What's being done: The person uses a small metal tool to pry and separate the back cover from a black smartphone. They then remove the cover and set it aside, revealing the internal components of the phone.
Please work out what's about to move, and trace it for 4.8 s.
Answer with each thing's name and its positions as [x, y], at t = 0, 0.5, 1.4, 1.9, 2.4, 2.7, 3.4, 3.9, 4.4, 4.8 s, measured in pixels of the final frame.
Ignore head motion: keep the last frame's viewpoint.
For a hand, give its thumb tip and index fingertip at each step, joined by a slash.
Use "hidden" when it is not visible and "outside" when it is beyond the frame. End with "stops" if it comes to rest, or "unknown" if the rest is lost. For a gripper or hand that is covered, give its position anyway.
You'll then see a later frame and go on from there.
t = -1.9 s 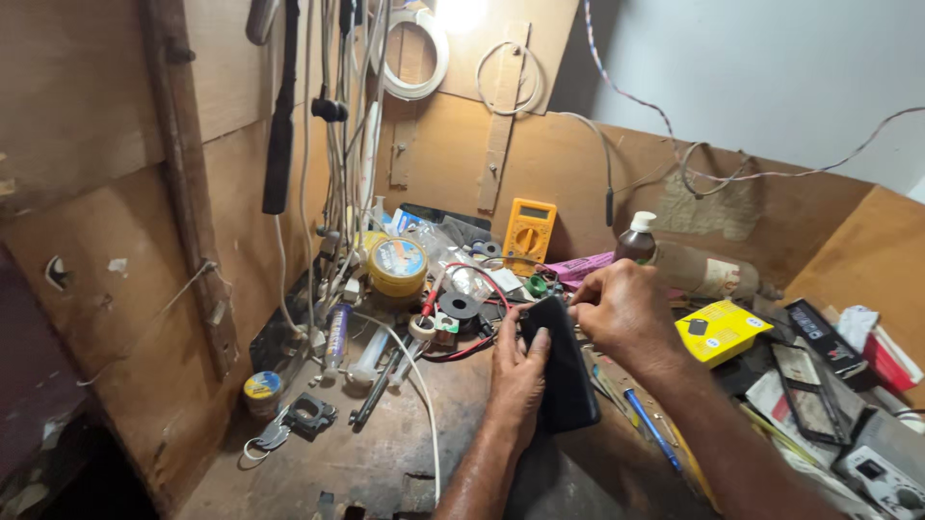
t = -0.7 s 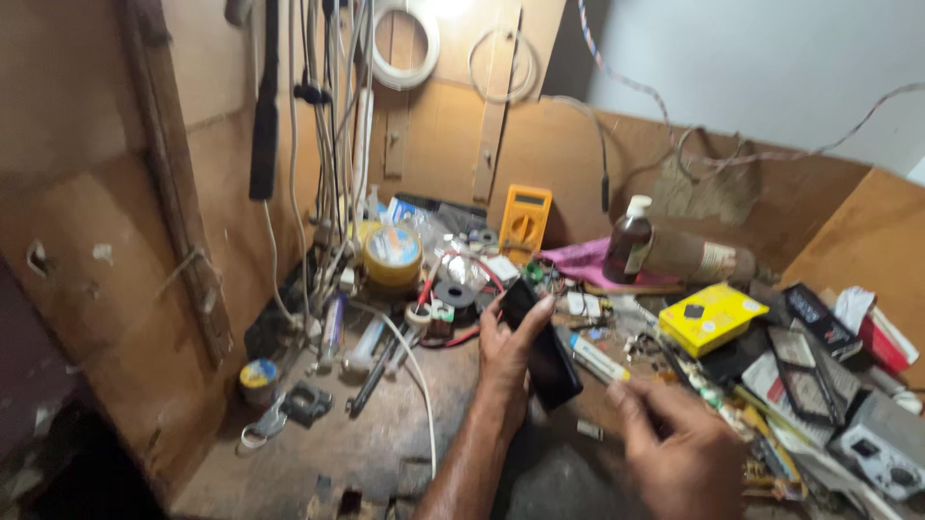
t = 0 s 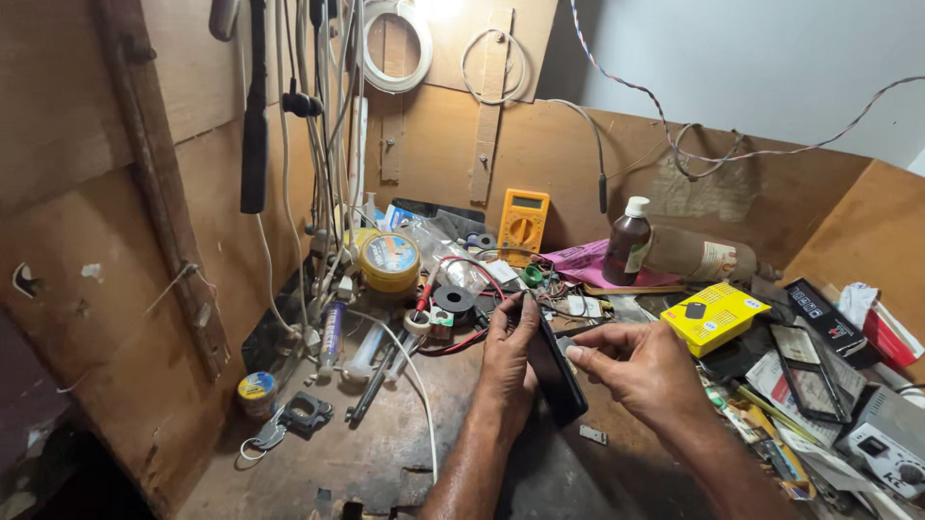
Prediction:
small metal pry tool: [581, 355] [573, 357] [633, 378] [575, 343] [575, 342] [575, 342] [591, 360] stops
left hand: [525, 300]/[528, 293] [515, 304]/[523, 298] [519, 304]/[527, 300] [514, 302]/[527, 301] [516, 302]/[529, 300] [517, 301]/[531, 300] [530, 300]/[547, 300] stops
right hand: [570, 353]/[571, 347] [568, 349]/[569, 339] [619, 348]/[615, 340] [563, 334]/[563, 332] [570, 334]/[571, 331] [569, 335]/[572, 335] [572, 335]/[578, 347] [570, 340]/[575, 352] stops

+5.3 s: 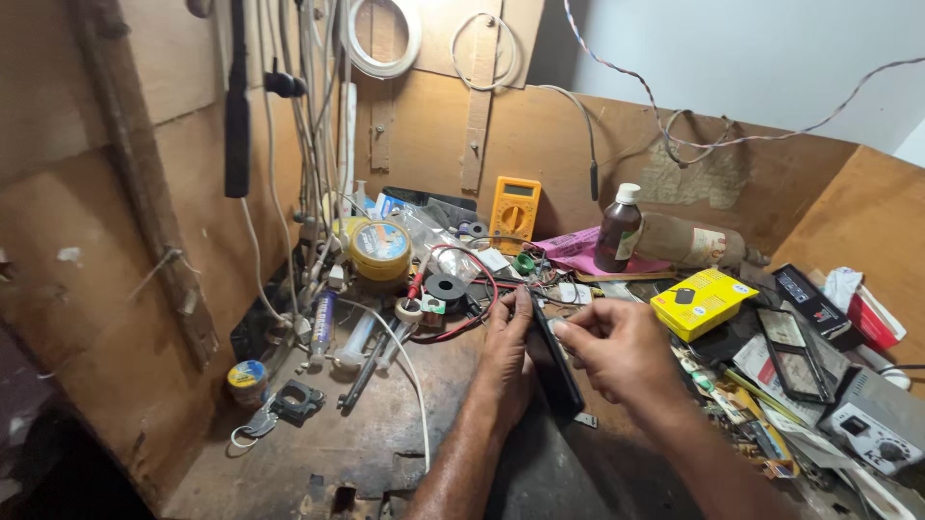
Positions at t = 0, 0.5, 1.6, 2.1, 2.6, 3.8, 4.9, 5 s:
black smartphone: [552, 355] [555, 355] [555, 361] [556, 361] [559, 361] [569, 370] stops
small metal pry tool: [565, 337] [600, 363] [599, 360] [563, 332] [579, 326] [588, 326] [597, 324] [597, 324]
left hand: [516, 293]/[530, 297] [523, 292]/[538, 294] [532, 294]/[552, 293] [530, 295]/[545, 296] [526, 298]/[539, 300] [541, 304]/[561, 303] stops
right hand: [557, 325]/[567, 336] [566, 337]/[578, 347] [564, 333]/[580, 347] [562, 327]/[574, 331] [575, 319]/[585, 326] [567, 300]/[573, 309] stops

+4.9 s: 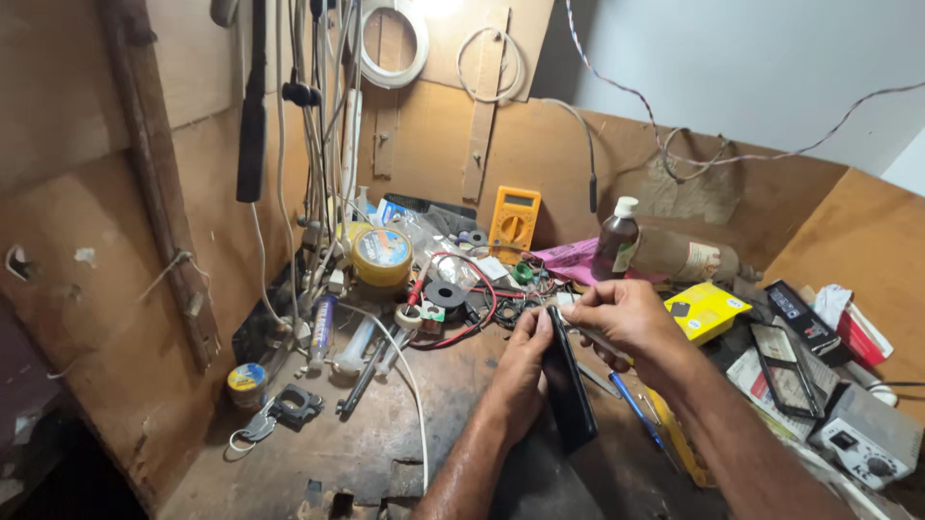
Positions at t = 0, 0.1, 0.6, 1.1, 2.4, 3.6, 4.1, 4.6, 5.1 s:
black smartphone: [567, 381] [565, 379] [540, 353] [521, 358] [512, 339] [515, 341] [520, 350] stops
small metal pry tool: [593, 335] [593, 334] [623, 371] [608, 407] [574, 359] [578, 369] [592, 374] [603, 401] [588, 377]
left hand: [542, 315]/[561, 312] [541, 313]/[559, 312] [498, 292]/[515, 289] [481, 293]/[507, 292] [496, 298]/[479, 295] [510, 309]/[464, 300] [525, 318]/[470, 301] [531, 320]/[475, 297] [535, 320]/[480, 297]
right hand: [568, 307]/[579, 317] [566, 306]/[575, 319] [599, 377]/[606, 372] [578, 382]/[580, 405] [571, 369]/[577, 355] [576, 374]/[581, 377] [592, 377]/[597, 369] [588, 384]/[596, 372] [586, 392]/[590, 369]

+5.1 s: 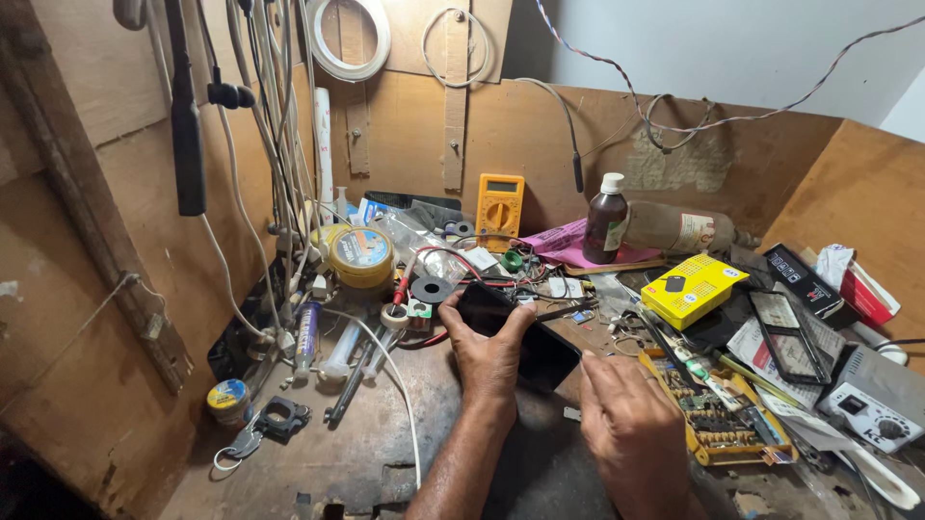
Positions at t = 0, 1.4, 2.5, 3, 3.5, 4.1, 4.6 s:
black smartphone: [523, 338] [530, 339] stops
small metal pry tool: [587, 361] [622, 364] [583, 336] [580, 330] [581, 328] [576, 323] [602, 317]
left hand: [530, 307]/[473, 289] [540, 309]/[483, 285] [513, 288]/[502, 293] [508, 288]/[502, 297] [515, 288]/[503, 297] [511, 289]/[503, 299] [519, 291]/[495, 292]
right hand: [586, 376]/[588, 352] [606, 343]/[601, 338] [583, 368]/[582, 337] [580, 339]/[580, 329] [580, 335]/[581, 326] [573, 329]/[578, 324] [612, 327]/[613, 318]

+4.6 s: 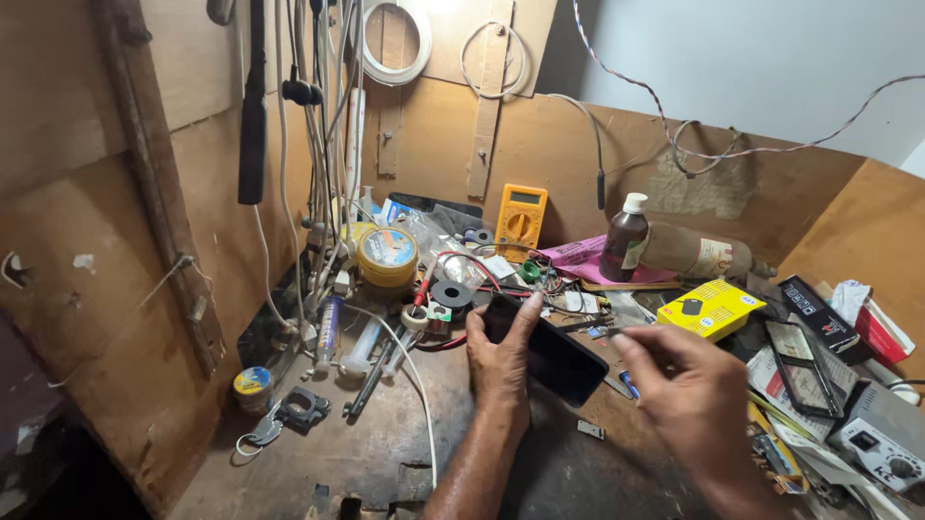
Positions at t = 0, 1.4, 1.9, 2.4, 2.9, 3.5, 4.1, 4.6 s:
black smartphone: [548, 351] [538, 351] [541, 350] [538, 352] [541, 355] [544, 355] [555, 373] [550, 372]
small metal pry tool: [616, 334] [617, 396] [613, 380] [610, 381] [627, 406] [617, 398] [598, 386] [597, 394]
left hand: [534, 301]/[508, 301] [529, 303]/[493, 304] [529, 304]/[480, 304] [532, 309]/[484, 312] [535, 310]/[490, 311] [514, 302]/[525, 304] [549, 319]/[543, 316] [544, 315]/[533, 312]
right hand: [626, 345]/[626, 336] [605, 383]/[609, 371] [620, 376]/[618, 374] [605, 385]/[609, 376] [608, 379]/[607, 377] [620, 382]/[628, 368] [611, 406]/[606, 379] [603, 413]/[599, 381]

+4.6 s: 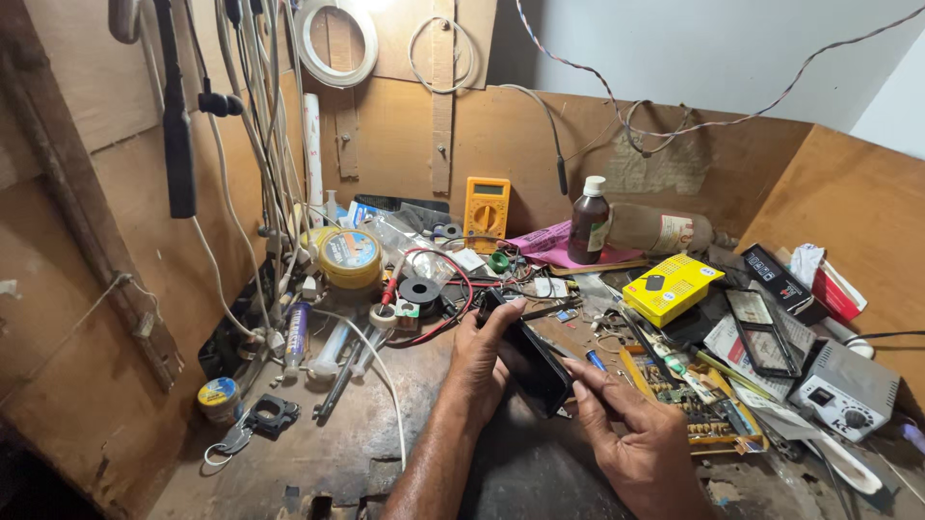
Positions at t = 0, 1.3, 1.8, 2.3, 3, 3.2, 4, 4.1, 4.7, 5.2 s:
black smartphone: [528, 358] [531, 356] [554, 341] [547, 335] [533, 332] [531, 331] [521, 322] [521, 329] [515, 329] [474, 332]
small metal pry tool: [572, 376] [577, 379] [617, 398] [586, 362] [587, 377] [579, 371] [593, 375] [605, 383] [612, 364] [599, 372]
left hand: [516, 303]/[508, 301] [516, 302]/[515, 298] [565, 338]/[533, 305] [561, 344]/[508, 309] [517, 305]/[526, 306] [517, 303]/[524, 307] [515, 313]/[520, 305] [507, 308]/[513, 305] [494, 296]/[491, 290] [445, 287]/[484, 295]
right hand: [579, 393]/[573, 363] [574, 387]/[578, 333] [596, 376]/[616, 312] [587, 388]/[607, 315] [572, 367]/[571, 341] [567, 367]/[566, 338] [596, 366]/[598, 349] [604, 378]/[610, 364] [606, 365]/[622, 363] [588, 366]/[599, 357]

